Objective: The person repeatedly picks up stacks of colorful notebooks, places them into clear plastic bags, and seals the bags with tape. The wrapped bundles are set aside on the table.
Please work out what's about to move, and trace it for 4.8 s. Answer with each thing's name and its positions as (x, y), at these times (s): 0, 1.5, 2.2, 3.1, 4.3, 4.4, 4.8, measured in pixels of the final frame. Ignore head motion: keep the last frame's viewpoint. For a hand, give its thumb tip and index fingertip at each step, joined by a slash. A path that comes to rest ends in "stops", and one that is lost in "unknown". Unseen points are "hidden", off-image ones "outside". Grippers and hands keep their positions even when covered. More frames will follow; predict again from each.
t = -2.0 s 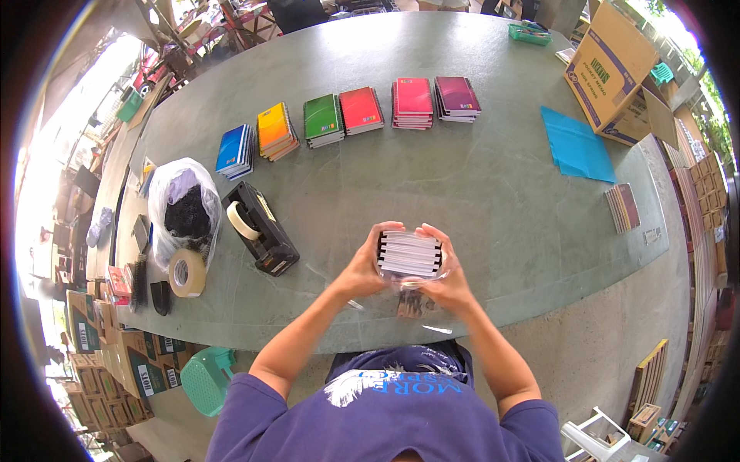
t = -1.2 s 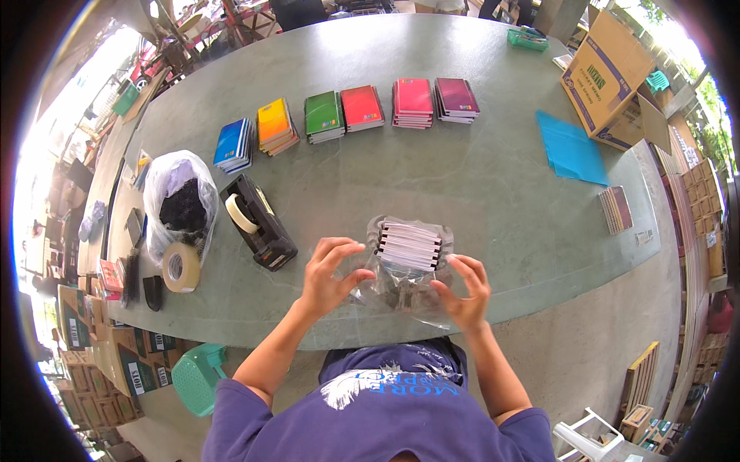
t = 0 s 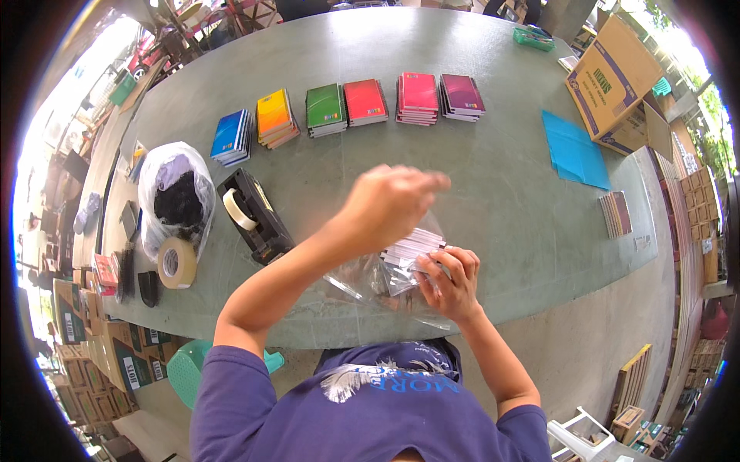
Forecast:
plastic-wrapped notebook bundle: (413, 251) (407, 252) (397, 256) (403, 255) (399, 252) (400, 249) (395, 255)
left hand: (420, 204)/(423, 188) (388, 279)/(406, 262) (246, 225)/(249, 234) (404, 275)/(389, 287) (378, 221)/(393, 226) (371, 220)/(386, 223) (369, 283)/(371, 253)
right hand: (421, 273)/(423, 259) (425, 266)/(421, 243) (417, 264)/(406, 239) (416, 256)/(406, 216) (414, 214)/(397, 225) (416, 217)/(405, 221) (443, 262)/(440, 237)

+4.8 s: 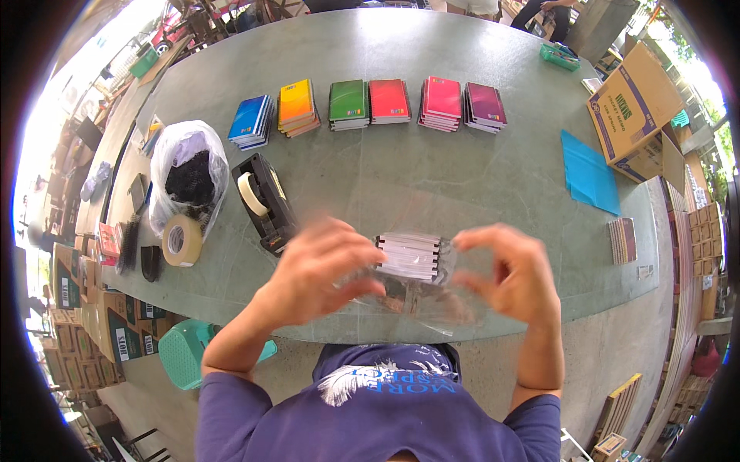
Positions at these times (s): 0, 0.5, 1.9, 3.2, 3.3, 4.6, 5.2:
plastic-wrapped notebook bundle: (410, 256) (418, 259) (404, 248) (419, 249) (416, 253) (392, 255) (398, 247)
left hand: (380, 282)/(387, 251) (402, 280)/(406, 259) (381, 269)/(379, 258) (404, 254)/(409, 241) (405, 260)/(408, 246) (276, 246)/(280, 252) (403, 256)/(396, 268)
right hand: (457, 269)/(457, 244) (432, 289)/(454, 270) (419, 280)/(411, 263) (420, 256)/(420, 241) (423, 253)/(418, 242) (411, 255)/(393, 237) (414, 267)/(394, 232)

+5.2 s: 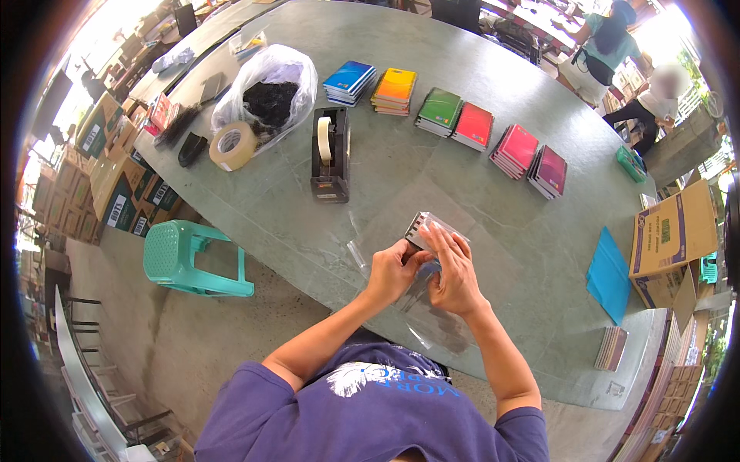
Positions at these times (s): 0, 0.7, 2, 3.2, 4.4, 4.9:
plastic-wrapped notebook bundle: (428, 240) (431, 246) (537, 339) (613, 346) stops
stack of assorted notebooks with blue cover: hidden hidden hidden hidden (356, 75) (415, 114)
left hand: (426, 254)/(414, 261) (330, 180)/(333, 194) (477, 415)/(515, 415) (374, 89)/(370, 86) (364, 103)/(353, 89) (402, 160)/(403, 142)
right hand: (431, 266)/(431, 225) (449, 232)/(445, 224) (516, 345)/(550, 338) (564, 315)/(582, 307) (385, 152)/(393, 141) (415, 113)/(408, 119)

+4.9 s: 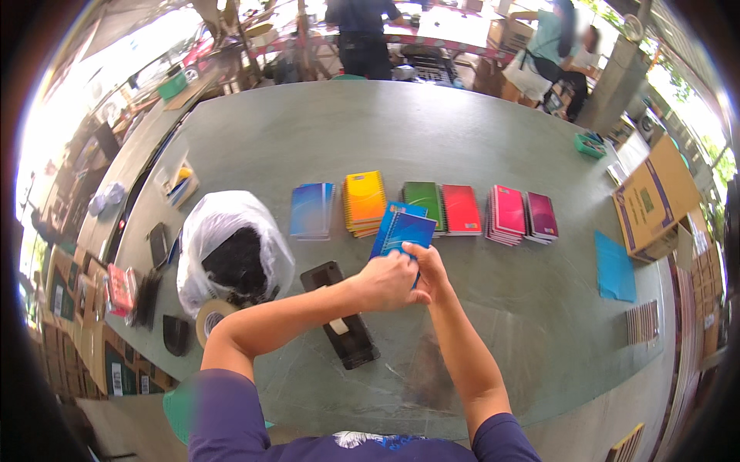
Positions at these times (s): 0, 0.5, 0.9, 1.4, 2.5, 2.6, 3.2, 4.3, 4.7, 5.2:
stack of assorted notebooks with blue cover: (404, 234) (421, 271) (425, 287) (437, 280) (509, 310) (511, 309) (527, 294) (519, 274) (541, 310) (528, 377)
yellow spiral notebook: (364, 196) (361, 192) (431, 255) (442, 291) (505, 342) (506, 340) (520, 327) (532, 337) (536, 341) hidden
yellow spiral notebook: hidden hidden (365, 197) (416, 209) (500, 312) (501, 319) hidden hidden hidden hidden
green spiral notebook: (422, 200) (422, 200) (422, 200) (422, 200) (519, 303) (519, 310) hidden hidden hidden hidden
red spiral notebook: (460, 208) (460, 208) (460, 208) (460, 208) (520, 249) (526, 270) hidden hidden hidden hidden
pink spiral notebook: (509, 210) (509, 210) (509, 210) (509, 210) (509, 210) (509, 210) (538, 287) (513, 265) (532, 303) hidden
green spiral notebook: hidden hidden hidden hidden (424, 207) (424, 207) (424, 207) (541, 271) (554, 306) hidden
purple spiral notebook: (541, 215) (541, 215) (541, 215) (541, 215) (541, 215) (541, 215) (541, 215) (541, 215) (549, 220) (529, 367)
left hand: (413, 295)/(405, 273) (380, 224)/(374, 213) (411, 280)/(418, 275) (403, 230)/(406, 229) (503, 268)/(506, 263) (508, 288)/(511, 285) (530, 280)/(529, 270) (540, 296)/(540, 286) (543, 239)/(546, 234) (502, 381)/(525, 354)
right hand: (404, 236)/(394, 239) (427, 275)/(423, 269) (451, 263)/(434, 261) (459, 266)/(441, 265) (530, 297)/(516, 294) (531, 297)/(517, 293) (544, 286)/(530, 282) (541, 283)/(527, 281) (565, 300)/(548, 296) (547, 352)/(530, 322)

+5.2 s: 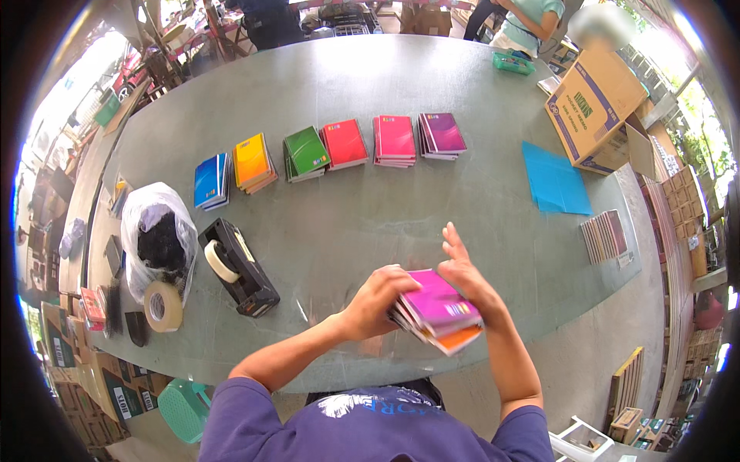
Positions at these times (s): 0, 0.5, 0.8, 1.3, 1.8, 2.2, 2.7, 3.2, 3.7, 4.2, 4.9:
stack of assorted notebooks with blue cover: (437, 310) (383, 313) (387, 318) (393, 319) (395, 329) (397, 323) (398, 295) stops
clear plastic wrapping sheet: (376, 295) (376, 295) (376, 295) (376, 295) (376, 295) (376, 295) (376, 295) (376, 295) (384, 304) (390, 305) (389, 299)
left hand: (408, 316)/(418, 281) (383, 342)/(364, 280) (384, 330)/(370, 292) (383, 336)/(379, 297) (383, 340)/(383, 304) (384, 335)/(380, 302) (402, 321)/(373, 290) (380, 325)/(368, 287) (369, 327)/(365, 309) (431, 359)/(423, 356) (442, 350)/(439, 347)
right hand: (451, 277)/(437, 246) (376, 351)/(408, 285) (376, 347)/(404, 293) (380, 342)/(407, 301) (383, 345)/(408, 307) (384, 340)/(406, 302) (397, 290)/(415, 301) (398, 289)/(417, 298) (400, 289)/(417, 301) (449, 271)/(445, 301) (453, 306)/(445, 324)

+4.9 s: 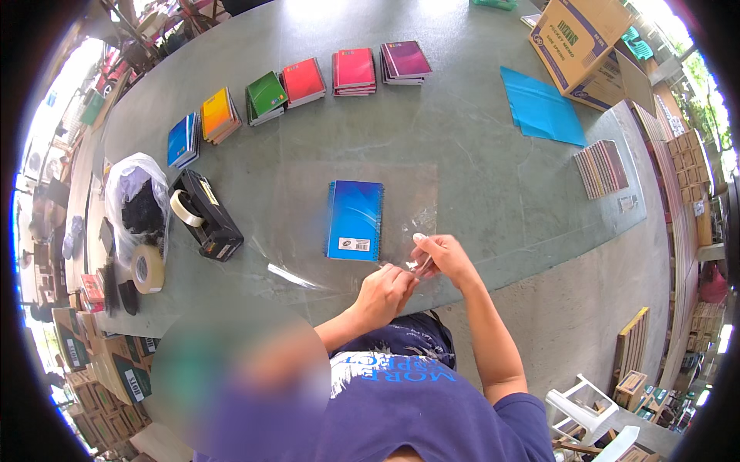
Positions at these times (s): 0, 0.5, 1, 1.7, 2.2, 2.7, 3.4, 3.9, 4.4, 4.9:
clear plastic wrapping sheet: (353, 229) (341, 228) (336, 223) (332, 225) (354, 228) (358, 233) (357, 214) (354, 234) stops
left hand: (414, 285)/(410, 281) (362, 192)/(346, 170) (366, 159)/(372, 149) (315, 192)/(311, 177) (349, 231)/(339, 232) (360, 242)/(352, 234) (374, 251)/(360, 243) (191, 261)/(198, 259) (203, 232)/(202, 239) (323, 224)/(308, 225)
right hand: (424, 234)/(418, 257) (358, 242)/(373, 250) (361, 245)/(362, 224) (349, 246)/(352, 204) (361, 250)/(349, 200) (342, 184)/(343, 172) (368, 228)/(354, 216) (360, 225)/(365, 225) (359, 229)/(359, 175) (348, 236)/(358, 174)

